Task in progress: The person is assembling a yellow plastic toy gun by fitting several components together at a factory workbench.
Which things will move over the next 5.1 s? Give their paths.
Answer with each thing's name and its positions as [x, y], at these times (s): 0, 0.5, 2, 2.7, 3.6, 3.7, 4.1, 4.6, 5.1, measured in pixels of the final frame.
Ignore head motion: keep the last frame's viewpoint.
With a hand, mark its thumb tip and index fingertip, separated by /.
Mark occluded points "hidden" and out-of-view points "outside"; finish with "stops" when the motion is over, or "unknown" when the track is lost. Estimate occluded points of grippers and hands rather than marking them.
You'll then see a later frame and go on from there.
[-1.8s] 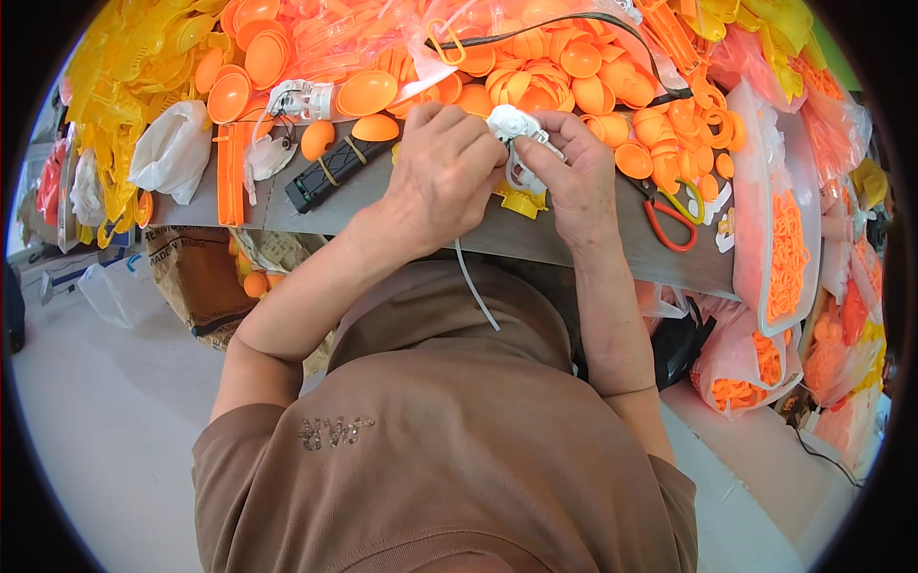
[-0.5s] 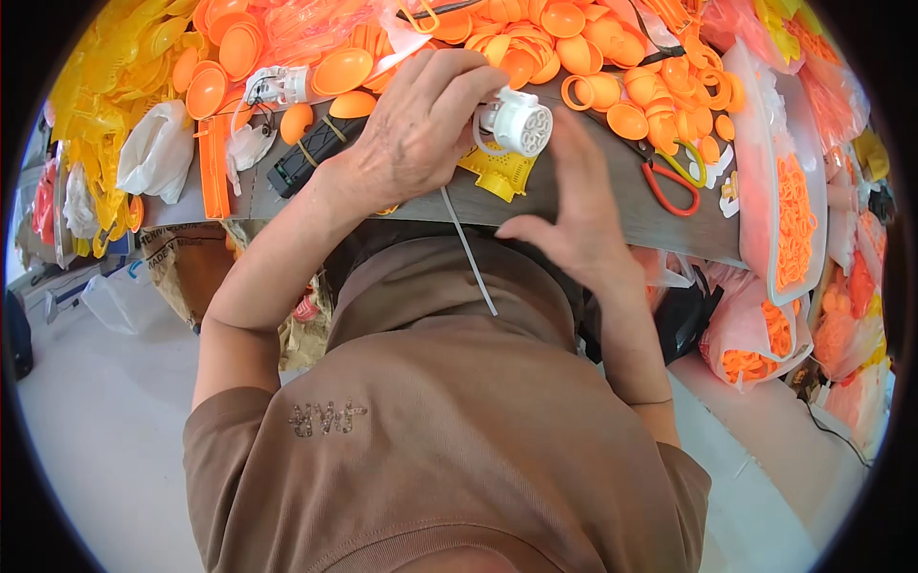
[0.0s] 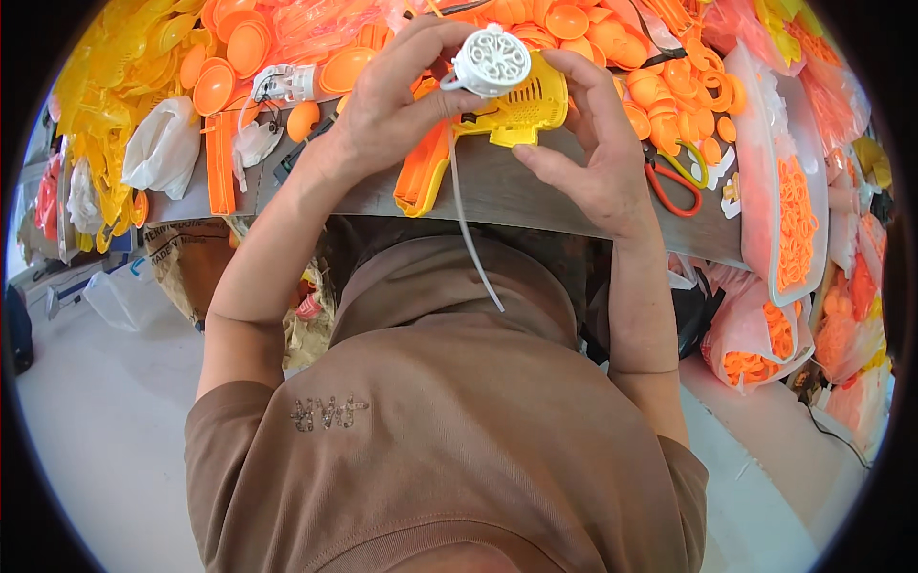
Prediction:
white motor mechanism with clear tube: [488, 63] [469, 46] [519, 77] [538, 121] [540, 112] stops
yellow toy gun shell with orange insert: [459, 120] [433, 119] [454, 141] [459, 161] [468, 128] stops
scissors with red and yellow handles: [658, 163] [658, 163] [658, 163] [658, 163] [658, 163] [658, 163] [658, 163] [651, 159] [660, 223]
left hand: [470, 103]/[482, 40] [467, 83]/[479, 16] [501, 103]/[526, 46] [505, 134]/[536, 64] [473, 183]/[478, 122] [465, 178]/[471, 118] [459, 298]/[459, 273] [497, 264]/[517, 236] [483, 265]/[502, 232]
right hand: [524, 152]/[548, 59] [498, 106]/[518, 18] [524, 142]/[575, 51] [553, 174]/[590, 111] [517, 312]/[521, 287] [508, 309]/[513, 283] [676, 237]/[682, 217] [680, 177]/[669, 151] [679, 253]/[679, 212]

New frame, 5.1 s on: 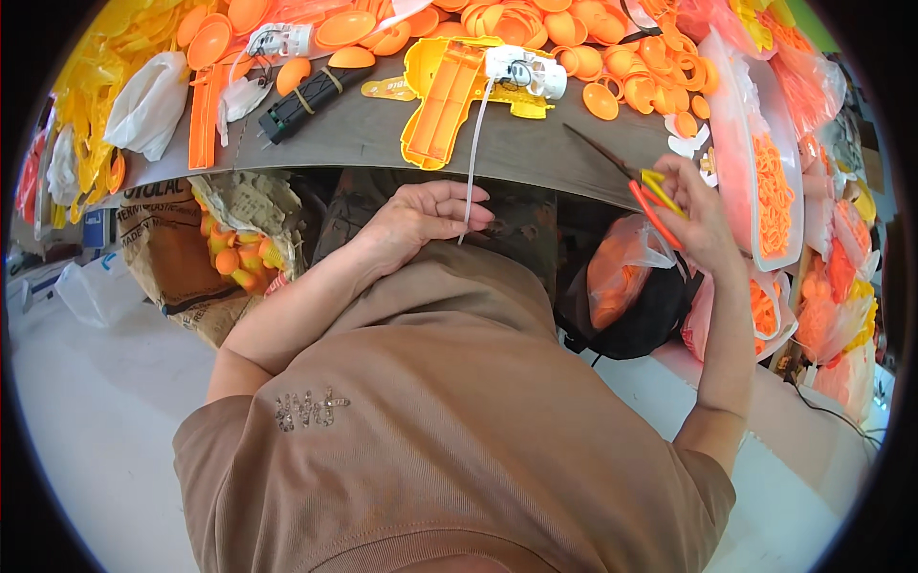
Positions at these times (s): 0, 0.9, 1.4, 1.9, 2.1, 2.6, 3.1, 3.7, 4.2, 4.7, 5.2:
scissors with red and yellow handles: [641, 186] [520, 268] [518, 272] [620, 205] [611, 164] [652, 134] stops
translucent round plastic cap: hidden hidden hidden hidden hidden hidden hidden hidden [693, 106] [594, 105] [598, 105]
left hand: [465, 227]/[483, 197] [478, 229]/[497, 213] [478, 232]/[497, 215] [224, 150]/[225, 141] [143, 93]/[141, 88] [377, 154]/[401, 123] [520, 181]/[532, 166] [534, 164]/[541, 150] [573, 112]/[573, 106] [561, 111]/[558, 108] [560, 118]/[555, 113]
right hand: [661, 218]/[658, 177] [497, 302]/[511, 248] [495, 298]/[511, 250] [628, 223]/[624, 180] [634, 185]/[621, 146] [471, 219]/[468, 215] [603, 165]/[608, 154] [743, 109]/[743, 102] [718, 111]/[699, 109] [629, 113]/[598, 75] [624, 120]/[603, 82]

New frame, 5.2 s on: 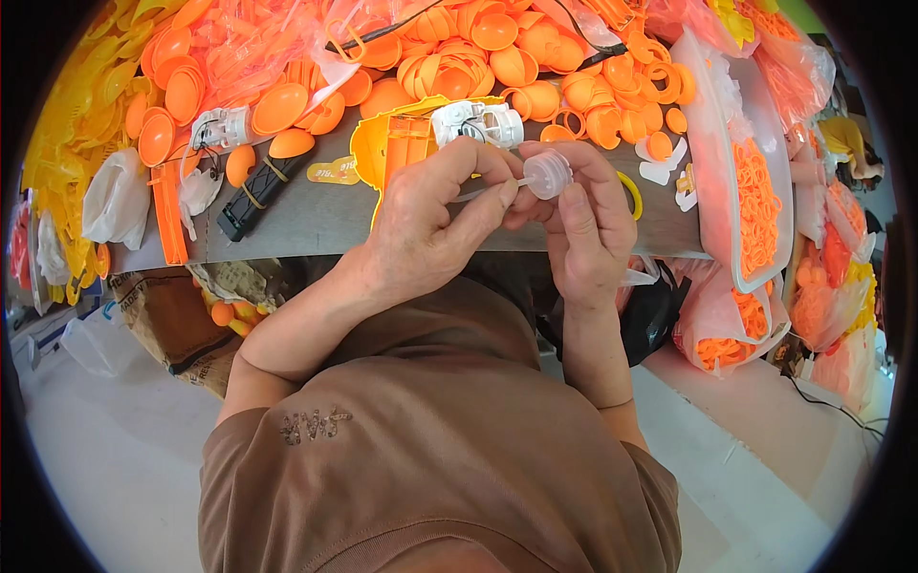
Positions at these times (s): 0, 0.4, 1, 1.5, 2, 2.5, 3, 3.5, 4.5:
yellow toy gun shell with orange insert: [403, 146] [403, 146] [403, 146] [403, 146] [403, 146] [403, 146] [403, 146] [403, 146] [379, 176]
translucent round plastic cap: [546, 173] [543, 179] [518, 186] [519, 205] [499, 229] [493, 196] [485, 171] [472, 175] [458, 151]
left hand: [504, 194]/[499, 189] [503, 193]/[500, 185] [485, 183]/[491, 184] [481, 206]/[491, 188] [496, 249]/[504, 196] [489, 207]/[509, 176] [476, 196]/[494, 145] [466, 203]/[490, 169] [445, 151]/[463, 130]
right hand: [575, 189]/[552, 142] [569, 199]/[552, 147] [528, 213]/[528, 161] [519, 229]/[537, 178] [519, 236]/[525, 211] [544, 227]/[544, 221] [538, 161]/[522, 171] [510, 192]/[508, 176] [490, 193]/[472, 158]

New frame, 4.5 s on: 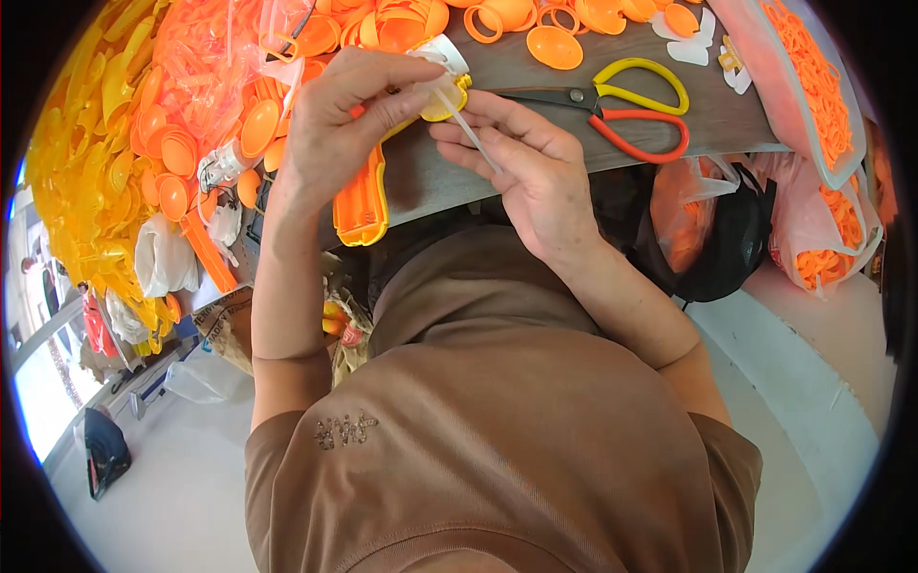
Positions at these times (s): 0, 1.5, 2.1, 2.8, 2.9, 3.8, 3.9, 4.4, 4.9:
white motor mechanism with clear tube: [438, 57] [433, 54] hidden hidden hidden [423, 49] stops
yellow toy gun shell with orange insert: [367, 150] [356, 161] [359, 165] [360, 165] [362, 166] [374, 174] stops
translucent round plastic cap: [435, 95] [421, 91] [412, 98] [407, 79] [408, 89] [421, 84] [420, 83] [427, 82] [428, 87]
left hand: [421, 100]/[431, 71] [399, 105]/[415, 63] [346, 119]/[336, 67] [401, 87]/[409, 45] [368, 113]/[365, 66] [408, 103]/[412, 61] [411, 104]/[414, 62] [421, 111]/[421, 61] [419, 110]/[426, 59]
right hand: [488, 126]/[458, 96] [465, 159]/[449, 91] [441, 169]/[433, 81] [456, 159]/[436, 83] [457, 159]/[438, 84] [475, 150]/[442, 88] [473, 151]/[442, 87] [462, 154]/[448, 76] [464, 159]/[446, 79]

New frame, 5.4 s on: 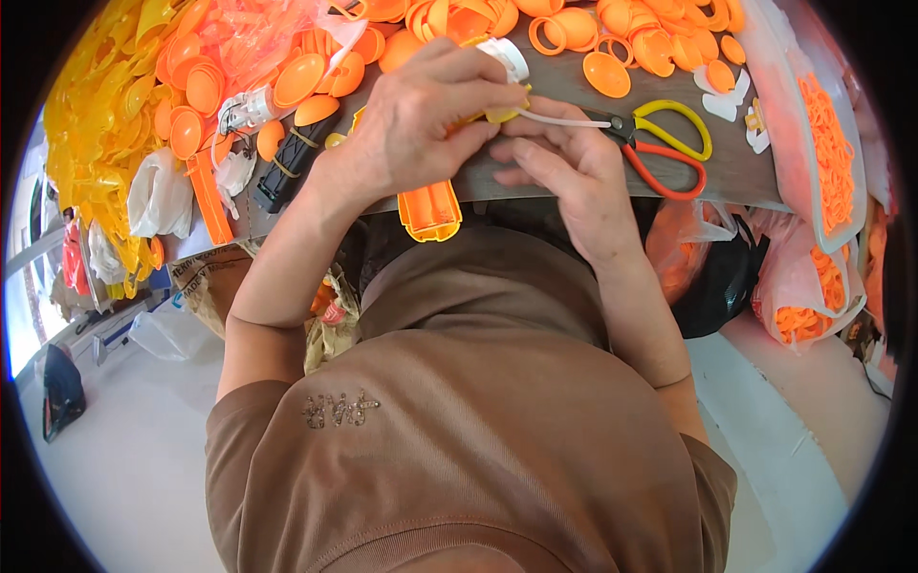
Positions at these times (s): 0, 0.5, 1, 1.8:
white motor mechanism with clear tube: [499, 60] [482, 73] stops
yellow toy gun shell with orange insert: [427, 165] [416, 123] stops
left hand: [485, 122]/[517, 98] [433, 185]/[400, 109] [458, 176]/[432, 90] [460, 172]/[435, 85]
right hand: [521, 146]/[516, 101] [554, 147]/[586, 94] [540, 109]/[568, 68] [516, 86]/[510, 70]

